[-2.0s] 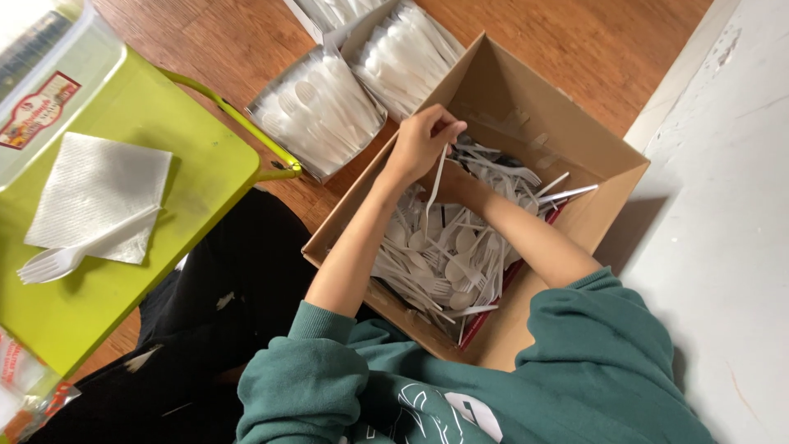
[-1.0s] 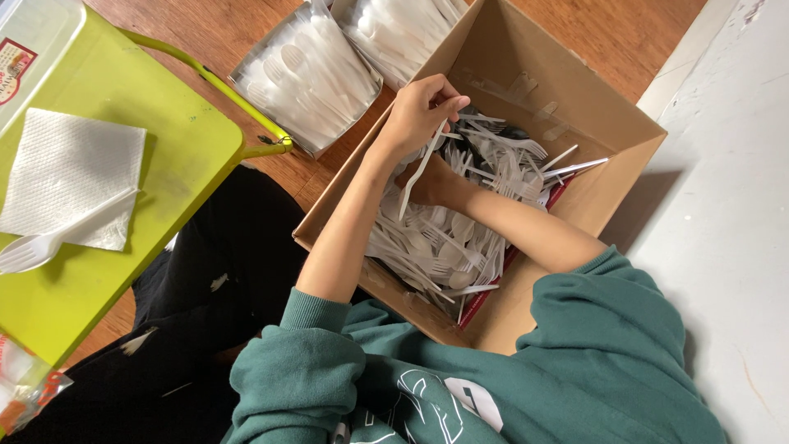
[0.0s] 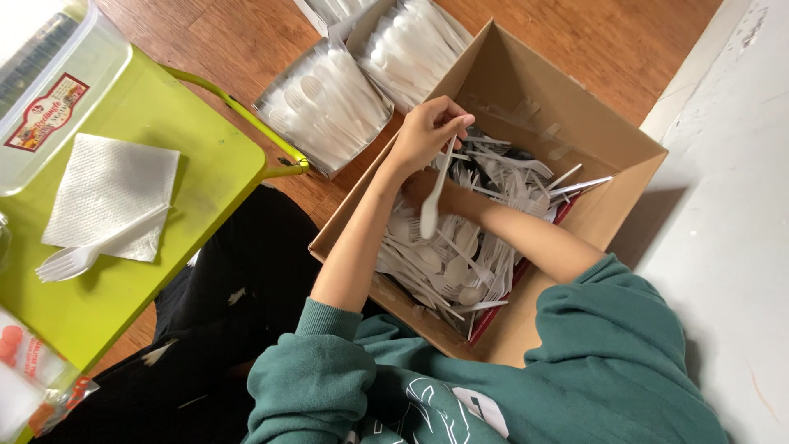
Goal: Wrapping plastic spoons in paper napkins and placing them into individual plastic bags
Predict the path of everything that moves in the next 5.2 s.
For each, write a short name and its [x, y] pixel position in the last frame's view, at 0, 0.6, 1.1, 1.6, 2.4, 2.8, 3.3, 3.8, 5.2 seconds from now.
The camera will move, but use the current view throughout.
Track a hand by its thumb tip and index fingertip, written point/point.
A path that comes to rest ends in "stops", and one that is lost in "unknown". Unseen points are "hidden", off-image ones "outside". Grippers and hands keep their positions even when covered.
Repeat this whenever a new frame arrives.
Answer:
white plastic spoon: [438, 189] [511, 95] [537, 74] [489, 64] [492, 84] [476, 95] [440, 85] [428, 84] [133, 114]
white plastic fork: hidden [432, 152] [480, 95] [524, 87] [496, 88] [482, 108] [444, 88] [432, 86] [134, 115]
left hand: [470, 116]/[466, 119] [438, 73]/[432, 61] [473, 109]/[469, 89] [486, 124]/[484, 110] [491, 144]/[489, 86] [485, 111]/[478, 105] [441, 83]/[436, 79] [425, 79]/[419, 77] [181, 265]/[131, 253]
right hand: [417, 202]/[410, 196] [452, 132]/[451, 117] [502, 49]/[499, 54] [531, 37]/[521, 29] [502, 47]/[502, 20] [473, 67]/[472, 34] [458, 88]/[456, 65] [457, 93]/[452, 92] [177, 117]/[172, 108]

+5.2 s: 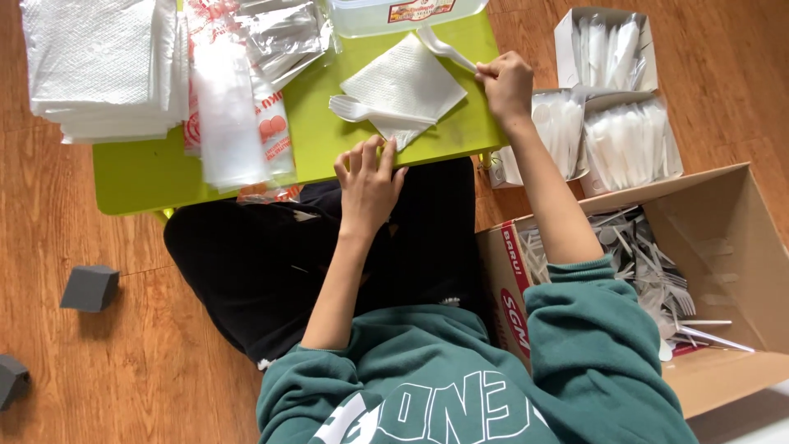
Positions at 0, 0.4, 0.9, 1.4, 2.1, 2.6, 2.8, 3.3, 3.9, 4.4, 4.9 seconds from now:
nested white plastic fork and spoon: [378, 113] [378, 113] [377, 121] [374, 123] [377, 129] [379, 134] [380, 136] [379, 138] [382, 131] stops
left hand: [404, 170]/[392, 138] [402, 169]/[393, 145] [403, 171]/[402, 144] [411, 173]/[409, 146] [404, 165]/[410, 145] [408, 166]/[412, 156] [411, 163]/[411, 161] [409, 155]/[406, 156] [407, 110]/[404, 110] [400, 107]/[400, 105] [401, 115]/[398, 101]
right hand: [474, 74]/[477, 66] [430, 116]/[425, 102] [422, 129]/[415, 123] [417, 121]/[416, 120] [418, 124]/[416, 122] [423, 131]/[419, 133] [426, 135]/[422, 138] [429, 142]/[424, 145] [421, 143]/[414, 103] [419, 135]/[413, 126] [406, 127]/[405, 125]

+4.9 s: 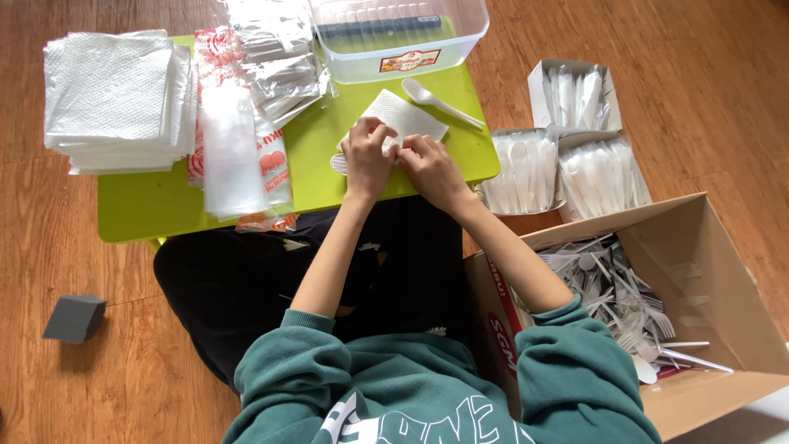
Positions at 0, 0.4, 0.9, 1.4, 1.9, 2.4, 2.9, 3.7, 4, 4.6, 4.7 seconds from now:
white paper napkin: [397, 123] [395, 126] [392, 130] [393, 130] [392, 131] [390, 131] [387, 138] [389, 135] [388, 134] [384, 136] [381, 138]
left hand: [395, 149]/[392, 136] [392, 156]/[392, 150] [377, 168]/[379, 163] [378, 166]/[380, 161] [378, 167]/[380, 162] [380, 167]/[378, 163] [374, 178]/[376, 166] [369, 162]/[372, 160] [370, 155]/[369, 154] [340, 166]/[352, 151] [333, 159]/[349, 150]
right hand: [400, 159]/[399, 157] [402, 161]/[404, 164] [417, 157]/[414, 160] [420, 161]/[422, 157] [424, 160]/[423, 153] [404, 169]/[404, 164] [399, 176]/[399, 172] [401, 165]/[397, 165] [400, 164]/[397, 163] [410, 163]/[401, 161] [410, 164]/[398, 161]

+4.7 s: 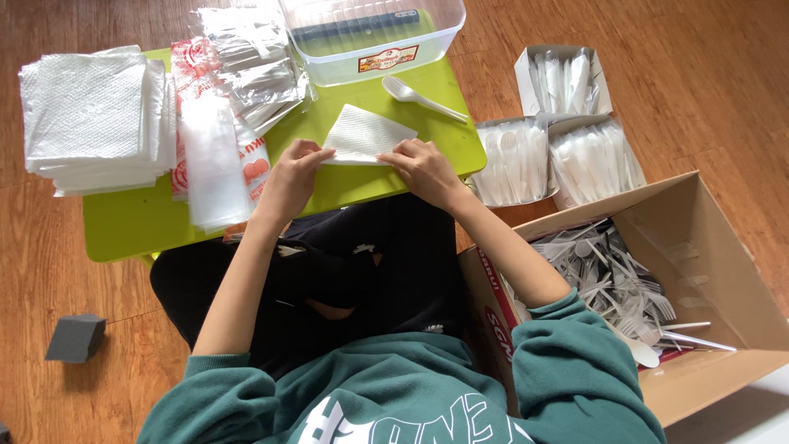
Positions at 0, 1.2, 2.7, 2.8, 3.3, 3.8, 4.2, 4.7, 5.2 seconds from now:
white paper napkin: [364, 139] [356, 157] [353, 159] [354, 159] [349, 162] [352, 166] [344, 167] stops
left hand: [317, 163]/[332, 153] [319, 190]/[315, 178] [316, 173]/[310, 174] [313, 166]/[307, 166] [309, 188]/[308, 170] [317, 188]/[312, 184] [312, 185]/[303, 170] [326, 192]/[306, 171] [319, 177]/[310, 187]
right hand: [394, 163]/[383, 161] [395, 164]/[391, 160] [409, 172]/[388, 134] [404, 172]/[387, 133] [397, 173]/[388, 141] [387, 175]/[385, 146] stops

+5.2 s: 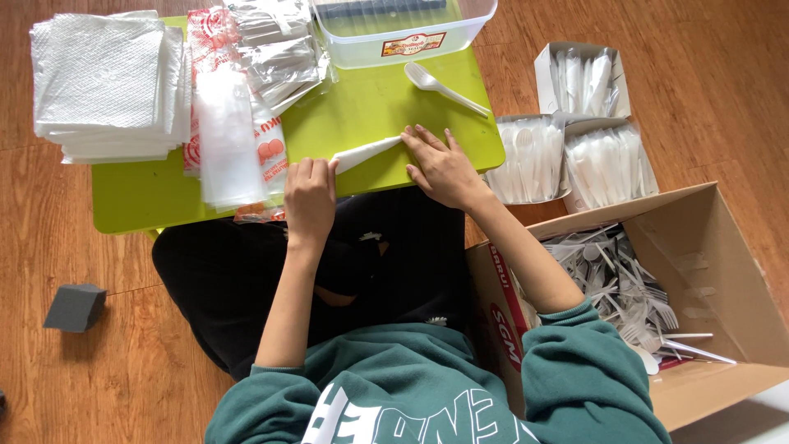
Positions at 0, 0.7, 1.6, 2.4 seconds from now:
nested white plastic fork and spoon: hidden hidden [374, 173] [359, 120]
white paper napkin: [364, 153] [358, 160] [374, 170] [357, 118]
left hand: [338, 162]/[327, 171] [346, 183]/[329, 168] [376, 206]/[379, 202] [378, 153]/[380, 154]
right hand: [407, 168]/[402, 131] [402, 160]/[396, 137] [370, 129]/[370, 134] [376, 100]/[370, 68]

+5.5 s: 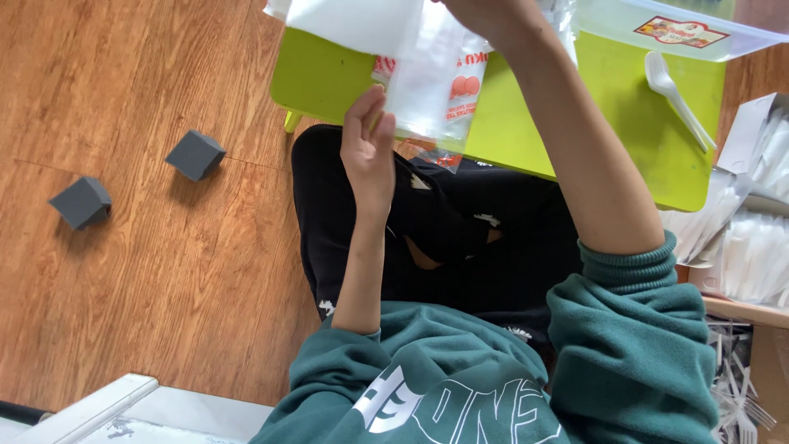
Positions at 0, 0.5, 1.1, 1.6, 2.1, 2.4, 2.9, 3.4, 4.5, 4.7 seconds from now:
white plastic spoon: [674, 97] [674, 97] [674, 97] [674, 97] [674, 97] [674, 97] [674, 97] [666, 92] [610, 146] [594, 155]
white plastic fork: [674, 102] [674, 102] hidden hidden hidden hidden hidden [646, 92] [589, 143] [573, 153]
white paper napkin: hidden [400, 87] [540, 144] [572, 144] [584, 126] [589, 127] [591, 130] [611, 128] [632, 121] [632, 121]
left hand: [388, 115]/[373, 86] [400, 119]/[337, 85] [499, 152]/[515, 133] [543, 159]/[572, 143] [533, 181]/[558, 146] [537, 183]/[566, 153] [550, 177]/[554, 167] [564, 194]/[577, 169] [580, 176]/[590, 150] [564, 164]/[568, 121]

